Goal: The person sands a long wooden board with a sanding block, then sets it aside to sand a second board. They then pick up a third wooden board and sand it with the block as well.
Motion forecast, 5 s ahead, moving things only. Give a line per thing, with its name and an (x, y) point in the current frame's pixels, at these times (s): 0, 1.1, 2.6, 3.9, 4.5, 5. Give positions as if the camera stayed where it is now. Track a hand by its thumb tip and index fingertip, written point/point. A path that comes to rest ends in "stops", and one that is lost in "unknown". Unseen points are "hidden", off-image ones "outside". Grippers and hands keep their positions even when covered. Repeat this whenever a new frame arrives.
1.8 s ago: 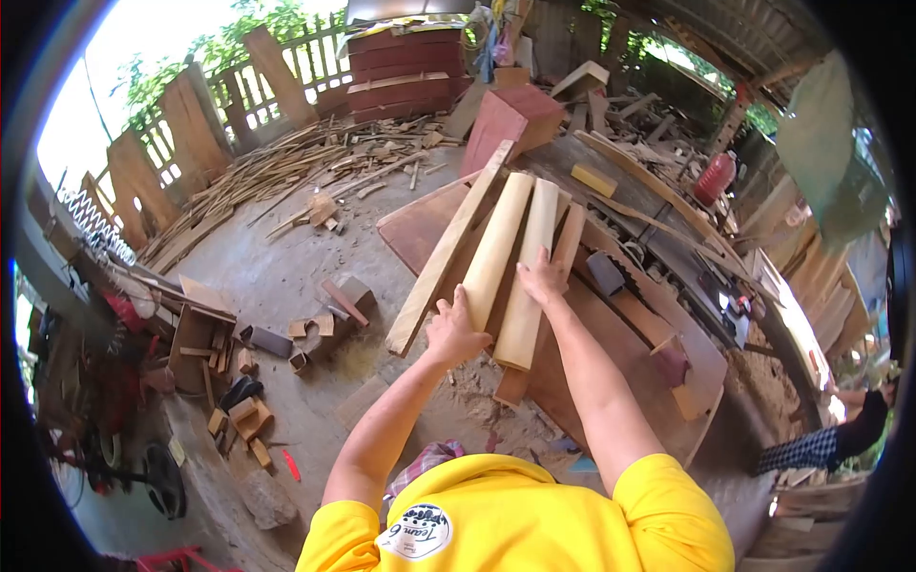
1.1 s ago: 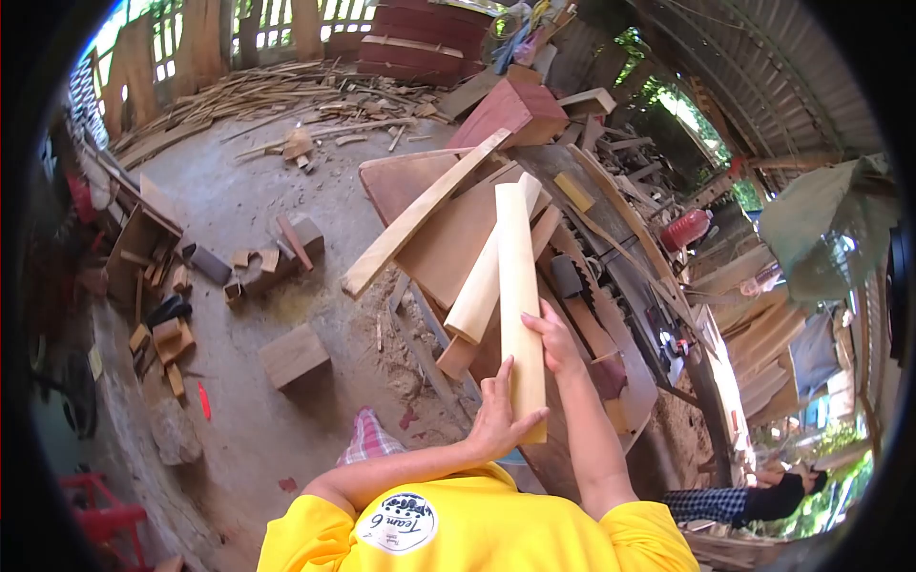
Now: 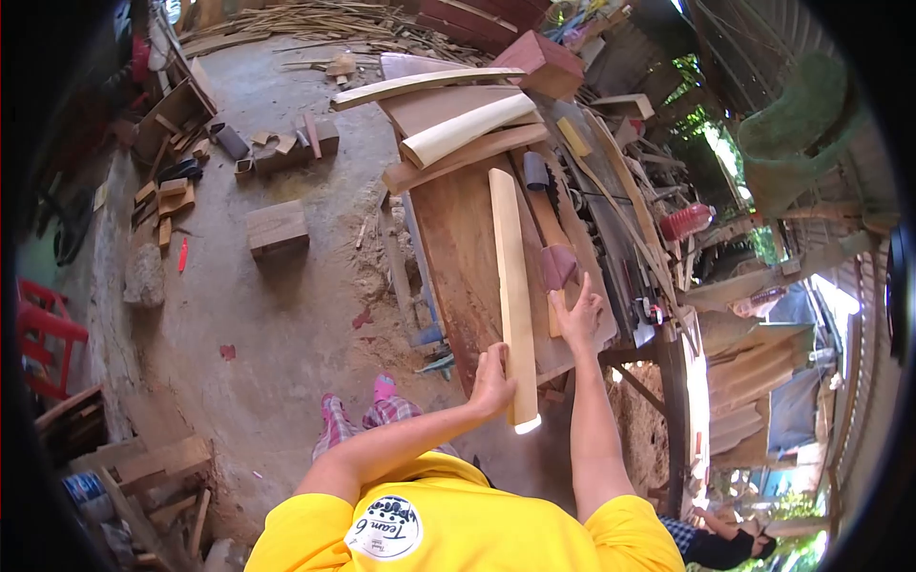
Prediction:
long pale wooden board: (514, 293) (513, 295) (511, 263) (514, 285) (515, 281) (514, 277)
wooden sanding block wrapped in maroon sandpaper: (558, 269) (511, 270) (543, 287) (591, 299) (512, 216) (502, 185)
left hand: (511, 377)/(502, 347) (560, 384)/(567, 364) (533, 283)/(518, 271) (559, 381)/(556, 351) (564, 368)/(564, 359) (564, 364)/(564, 357)
right hand: (552, 297)/(588, 273) (512, 289)/(512, 251) (543, 308)/(558, 248) (583, 312)/(592, 276) (509, 233)/(522, 193) (500, 203)/(513, 170)

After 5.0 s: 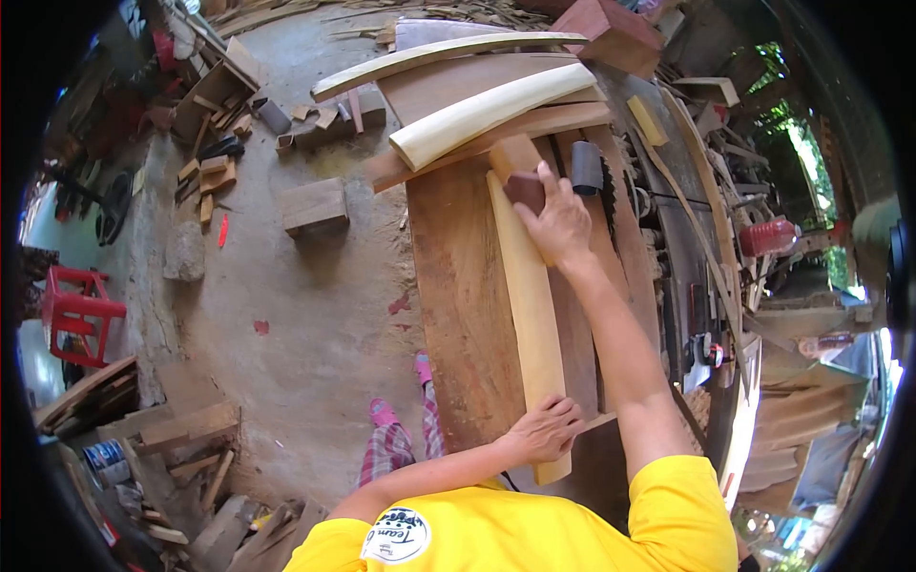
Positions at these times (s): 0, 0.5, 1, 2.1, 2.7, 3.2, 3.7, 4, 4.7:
wooden sanding block wrapped in maroon sandpaper: (527, 193) (512, 196) (526, 237) (547, 335) (550, 343) (543, 265) (528, 188) (537, 328) (525, 272)
left hand: (571, 437)/(573, 429) (571, 435)/(572, 428) (568, 430)/(569, 427) (568, 440)/(571, 431) (564, 448)/(566, 440) (563, 459)/(559, 452) stops
right hand: (521, 218)/(542, 173) (510, 220)/(528, 173) (517, 260)/(539, 212) (534, 339)/(554, 289) (538, 347)/(557, 300) (530, 279)/(556, 231) (518, 212)/(536, 168) (526, 329)/(537, 279) (517, 287)/(524, 238)

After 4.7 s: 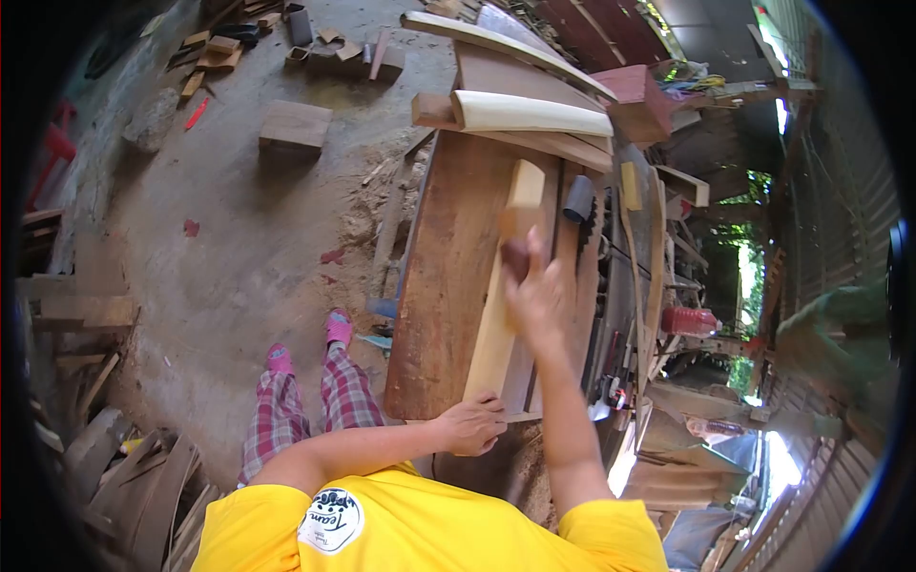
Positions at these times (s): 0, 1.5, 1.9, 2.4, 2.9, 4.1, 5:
long pale wooden board: (498, 303) (502, 306) (510, 325) (506, 335) (509, 311) (480, 377) (493, 368)
wooden sanding block wrapped in maroon sandpaper: (520, 257) (521, 212) (522, 229) (510, 284) (511, 340) (525, 309) (518, 339)
left hand: (495, 442)/(492, 432) (494, 442)/(490, 435) (497, 455)/(493, 448) (497, 454)/(495, 445) (500, 453)/(498, 445) (523, 334)/(502, 273) (514, 361)/(517, 313)
right hand: (506, 268)/(533, 229) (508, 233)/(532, 193) (507, 250)/(533, 209) (501, 304)/(526, 256) (497, 351)/(525, 304) (427, 426)/(494, 407) (466, 454)/(439, 445)

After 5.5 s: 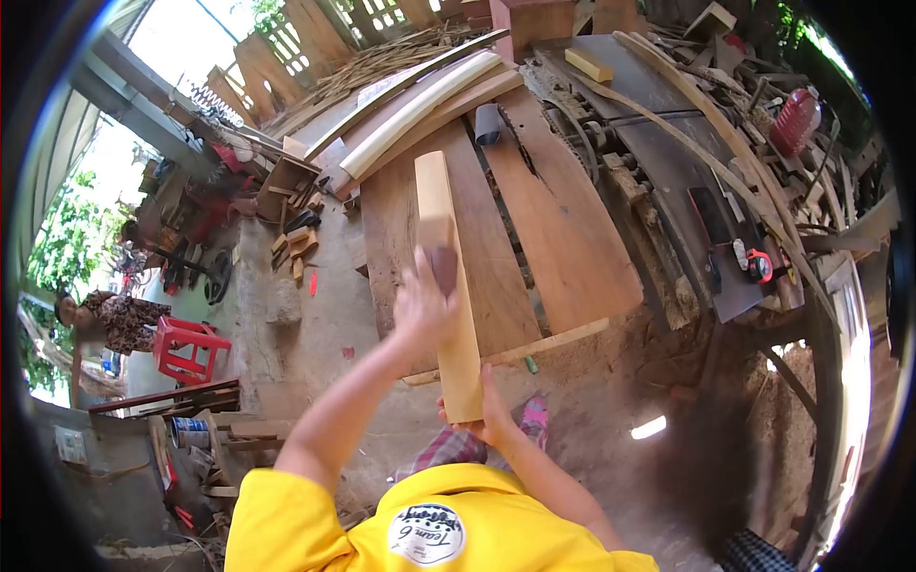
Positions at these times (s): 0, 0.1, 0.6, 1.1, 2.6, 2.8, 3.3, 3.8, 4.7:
long pale wooden board: (457, 293) (452, 287) (449, 275) (445, 310) (448, 302) (442, 307) (446, 314) (446, 313) (455, 295)
wooden sanding block wrapped in maroon sandpaper: (438, 269) (450, 297) (450, 158) (457, 238) (410, 197) (411, 198) (410, 200) (410, 199) (430, 200)
left hand: (456, 284)/(412, 242) (465, 313)/(421, 268) (463, 169)/(447, 133) (469, 260)/(442, 212) (425, 211)/(395, 180) (428, 210)/(398, 181) (428, 208)/(396, 181) (428, 208)/(397, 181) (444, 218)/(417, 186)
right hand: (491, 363)/(446, 380) (489, 363)/(446, 380) (486, 370)/(448, 378) (485, 381)/(450, 394) (463, 404)/(466, 407) (479, 396)/(448, 417) (487, 395)/(450, 423) (485, 392)/(450, 421) (488, 373)/(447, 398)

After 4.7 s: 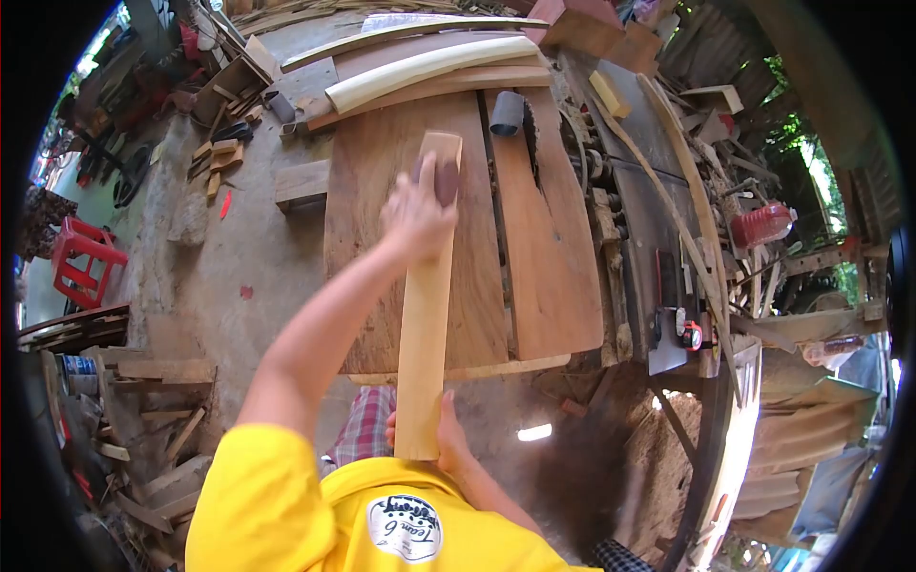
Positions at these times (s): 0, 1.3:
wooden sanding block wrapped in maroon sandpaper: (438, 180) (436, 308)
left hand: (448, 207)/(428, 158) (447, 349)/(437, 283)
right hand: (450, 388)/(397, 404) (460, 373)/(407, 383)

